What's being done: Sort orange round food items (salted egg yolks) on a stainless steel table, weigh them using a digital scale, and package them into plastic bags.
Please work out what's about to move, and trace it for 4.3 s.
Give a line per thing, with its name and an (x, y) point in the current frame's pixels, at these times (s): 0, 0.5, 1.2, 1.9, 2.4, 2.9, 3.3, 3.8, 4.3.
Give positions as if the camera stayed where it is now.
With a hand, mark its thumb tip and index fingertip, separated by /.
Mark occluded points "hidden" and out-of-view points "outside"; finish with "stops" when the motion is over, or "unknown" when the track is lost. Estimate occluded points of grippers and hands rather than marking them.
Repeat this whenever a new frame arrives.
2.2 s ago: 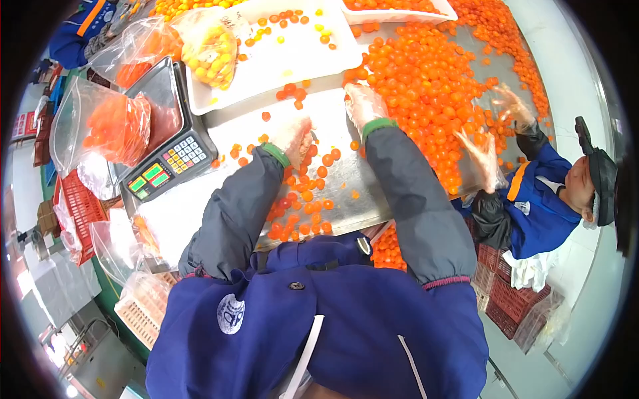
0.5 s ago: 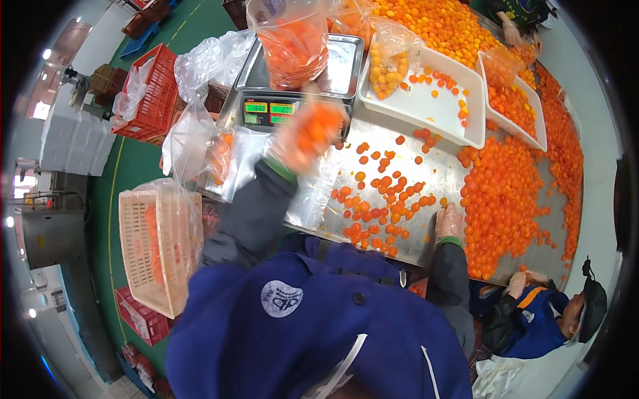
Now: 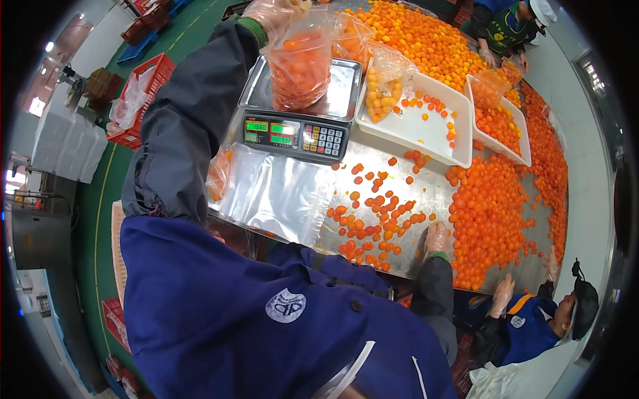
small clear bag of egg yolks: (299, 66) (299, 66) (304, 62) (310, 71) (308, 202) (297, 208) (288, 204) (297, 217) (294, 218)
left hand: (305, 9)/(300, 17) (204, 81)/(211, 68) (270, 101)/(274, 81) (278, 10)/(290, 16) (263, 193)/(262, 191) (223, 205)/(226, 202) (241, 190)/(242, 184) (321, 195)/(319, 195) (300, 201)/(300, 199)
right hand: (433, 223)/(434, 226) (448, 220)/(441, 221) (414, 187)/(407, 184) (426, 247)/(425, 244) (352, 195)/(347, 180) (336, 194)/(335, 192) (332, 189)/(330, 193) (328, 196)/(328, 193) (321, 202)/(321, 199)

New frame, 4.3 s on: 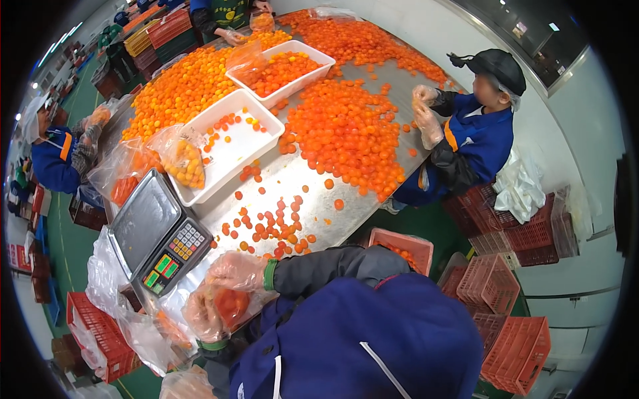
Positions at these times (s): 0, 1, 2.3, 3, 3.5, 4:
small clear bag of egg yolks: (230, 304) (223, 300) (232, 300) (222, 299) (223, 297) (216, 287)
left hand: (209, 295)/(208, 293) (197, 321)/(197, 317) (211, 295)/(203, 289) (198, 328)/(197, 326) (222, 335)/(203, 323) (197, 291)/(202, 278)
right hand: (215, 282)/(215, 280) (218, 279)/(217, 278) (220, 283)/(215, 281) (229, 271)/(219, 269) (252, 273)/(236, 252) (221, 272)/(220, 256)

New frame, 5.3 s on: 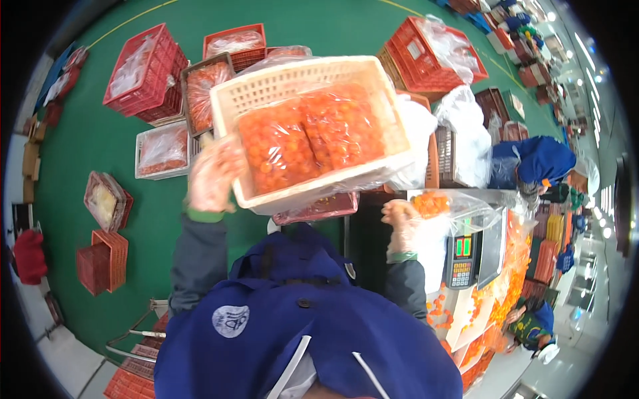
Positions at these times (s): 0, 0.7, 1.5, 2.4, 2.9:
left hand: (214, 149)/(228, 141) (245, 67)/(253, 75) (257, 143)/(264, 148) (227, 189)/(235, 189) (238, 220)/(245, 219)
right hand: (398, 202)/(393, 202) (292, 272)/(291, 271) (176, 264)/(179, 262) (164, 268)/(167, 267) (164, 273)/(168, 272)

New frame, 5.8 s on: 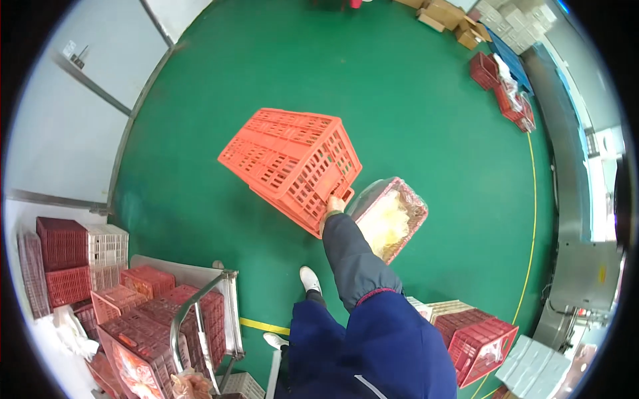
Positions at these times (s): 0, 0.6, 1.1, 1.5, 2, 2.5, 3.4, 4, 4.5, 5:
orange plastic crate: (293, 167) (226, 272) stops
empty pink plastic crate: (118, 300) (118, 300) (118, 300) (118, 300) (118, 300) (106, 303) (32, 219) (343, 174) (334, 184) (334, 184)
large clear bag of egg yolks: (135, 371) (135, 371) (135, 371) (135, 371) (135, 371) (135, 371) (135, 371) (135, 371) (135, 371) (144, 361)
left hand: (176, 373)/(188, 368) (200, 342)/(212, 338) outside outside outside outside outside outside outside (150, 364)/(145, 359)
right hand: (338, 194)/(338, 189) (372, 272)/(372, 267) (263, 252)/(264, 251) (120, 372)/(117, 366) (116, 338)/(117, 332) (115, 303)/(117, 296) unknown

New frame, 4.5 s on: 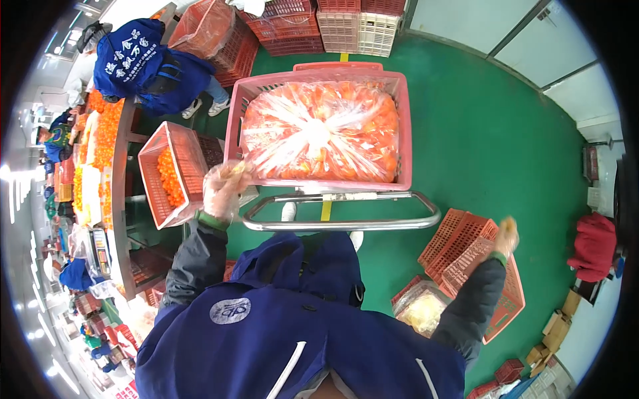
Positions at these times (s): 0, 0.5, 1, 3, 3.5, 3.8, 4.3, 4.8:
large clear bag of egg yolks: (319, 133) (317, 129) (317, 127) (305, 132) (303, 128) (308, 132) (258, 134) (292, 158)
left hand: (239, 170)/(246, 167) (327, 146)/(328, 134) (340, 139)/(343, 130) (243, 166)/(252, 179) (316, 133)/(323, 128) (237, 84)/(238, 82) (277, 145)/(298, 121) (219, 196)/(222, 185)
right hand: (505, 220)/(506, 219) (343, 153)/(344, 136) (353, 145)/(358, 134) (314, 150)/(313, 146) (358, 192)/(361, 185) (374, 209)/(378, 206) (301, 167)/(302, 144) (335, 254)/(338, 253)

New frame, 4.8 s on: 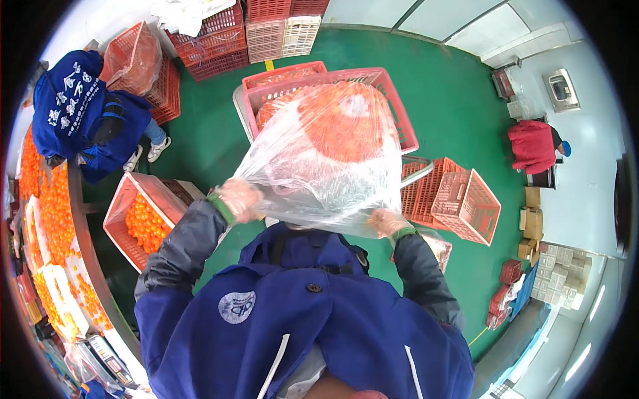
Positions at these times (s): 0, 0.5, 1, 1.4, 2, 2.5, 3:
large clear bag of egg yolks: (327, 153) (320, 149) (330, 104) (319, 129) (338, 122) (336, 128) (322, 128)
left hand: (259, 216)/(256, 204) (310, 150)/(301, 135) (242, 119)/(241, 101) (222, 148)/(216, 134) (226, 112)/(224, 106) (258, 213)/(255, 211) (253, 173)/(252, 167)
right hand: (373, 225)/(373, 224) (373, 148)/(366, 140) (374, 55)/(371, 54) (357, 115)/(355, 113) (385, 104)/(386, 103) (396, 174)/(394, 167) (346, 110)/(345, 92)

